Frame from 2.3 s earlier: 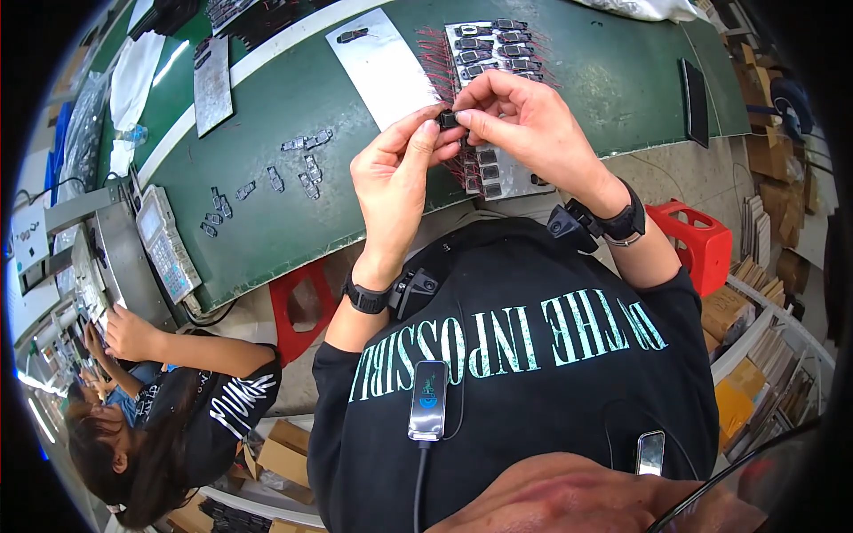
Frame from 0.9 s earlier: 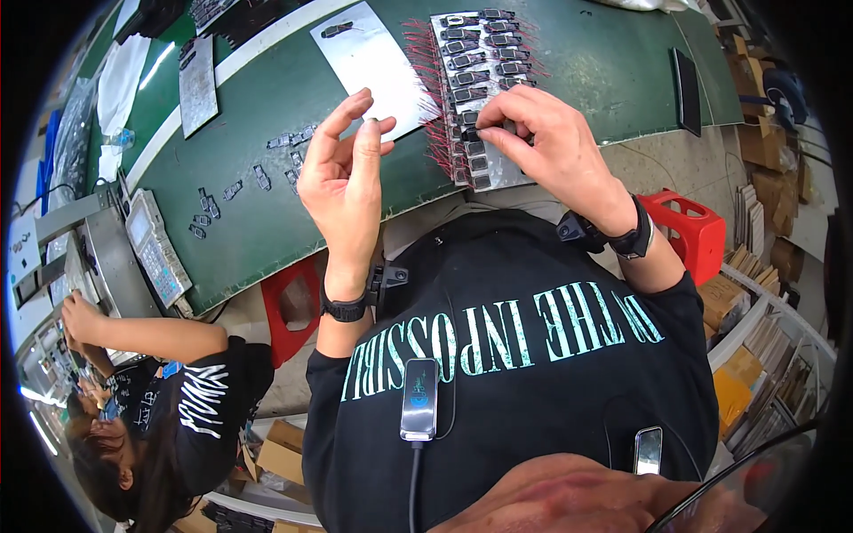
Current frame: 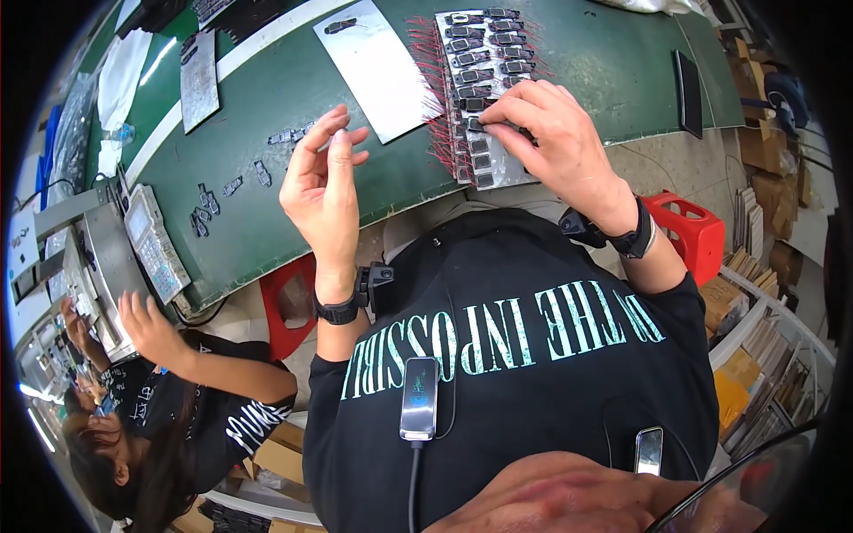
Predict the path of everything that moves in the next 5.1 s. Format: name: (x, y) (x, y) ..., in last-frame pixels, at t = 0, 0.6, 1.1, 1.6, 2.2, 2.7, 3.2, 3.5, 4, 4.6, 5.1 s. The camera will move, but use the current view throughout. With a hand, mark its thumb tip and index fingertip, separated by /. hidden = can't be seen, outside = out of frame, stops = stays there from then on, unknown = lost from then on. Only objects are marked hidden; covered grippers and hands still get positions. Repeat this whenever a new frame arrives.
black plastic housing: (477, 124) (478, 126) hidden hidden hidden hidden hidden (492, 132) stops
black plastic housing: (299, 133) (309, 127) (315, 123) (376, 133) (478, 171) (471, 163) (452, 116) (441, 104) (442, 106) (448, 117) (452, 120)
small black speaker with red wires: (478, 145) (478, 145) (487, 146) (484, 153) (482, 162) (471, 154) (453, 114) (434, 108) (437, 111) hidden hidden
left hand: (342, 134)/(342, 113) (326, 139)/(326, 121) (313, 128)/(313, 114) (358, 131)/(359, 118) (458, 162)/(456, 154) (453, 160)/(453, 152) (433, 118)/(440, 112) (416, 109)/(425, 109) (417, 110)/(429, 113) (431, 119)/(440, 119) (434, 123)/(443, 123)
right hand: (500, 128)/(493, 117) (500, 121)/(486, 105) (503, 147)/(491, 136) (528, 163)/(509, 147) (500, 179)/(490, 168) (487, 166)/(482, 154) (469, 114)/(466, 107) (484, 105)/(480, 94) (491, 104)/(490, 91) (468, 121)/(466, 110) (471, 120)/(469, 109)

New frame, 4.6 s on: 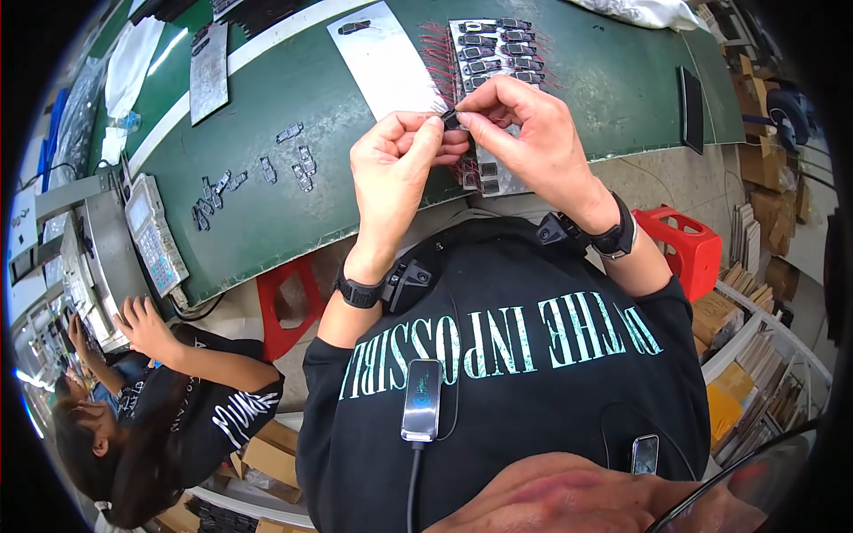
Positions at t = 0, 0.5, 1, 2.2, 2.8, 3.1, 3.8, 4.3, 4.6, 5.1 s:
black plastic housing: (450, 120) (454, 123) (455, 118) (472, 145) (491, 148) (495, 148) (503, 149) stops
black plastic housing: (289, 132) (289, 132) (289, 132) (289, 132) (289, 132) (289, 132) (310, 109) (461, 104) (470, 109) (470, 115)
small black speaker with red wires: (488, 169) (488, 169) (488, 169) (488, 169) (498, 166) (505, 165) (553, 107) (463, 97) (466, 102) (465, 110)
left hand: (434, 120)/(442, 121) (437, 124)/(445, 125) (451, 129)/(449, 124) (468, 148)/(463, 151) (478, 154)/(458, 167) (343, 141)/(337, 147) (312, 130)/(313, 111) (458, 117)/(457, 95) (474, 126)/(477, 105) (470, 130)/(474, 107)
right hand: (470, 123)/(468, 112) (473, 122)/(471, 111) (479, 120)/(473, 102) (527, 150)/(523, 133) (502, 185)/(496, 171) (505, 178)/(501, 165) (561, 128)/(549, 110) (515, 136)/(506, 116) (515, 124)/(510, 112) (505, 124)/(501, 116)

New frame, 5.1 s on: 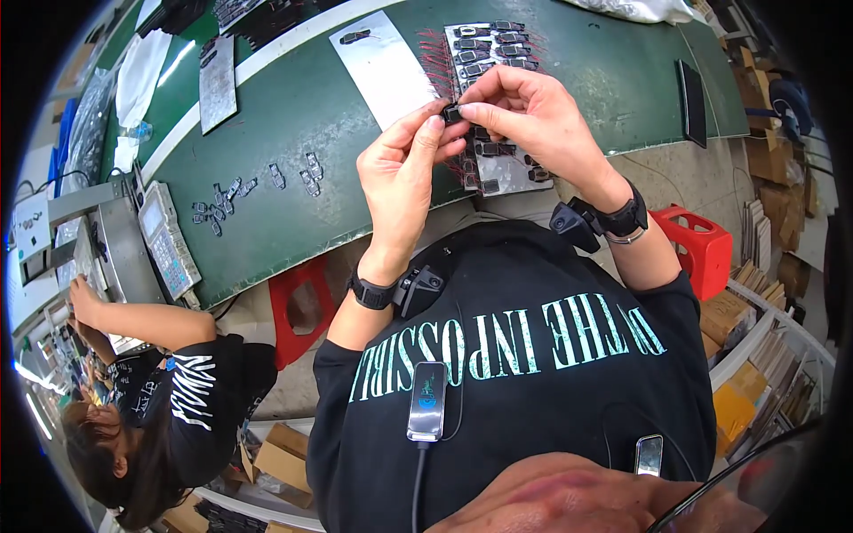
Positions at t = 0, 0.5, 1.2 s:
black plastic housing: (452, 115) (447, 112) (414, 99)
small black speaker with red wires: (452, 113) (447, 113) (410, 105)
left hand: (433, 119)/(438, 100) (431, 119)/(435, 100) (398, 113)/(399, 99)
right hand: (466, 110)/(464, 104) (459, 108)/(461, 103) (438, 88)/(432, 79)

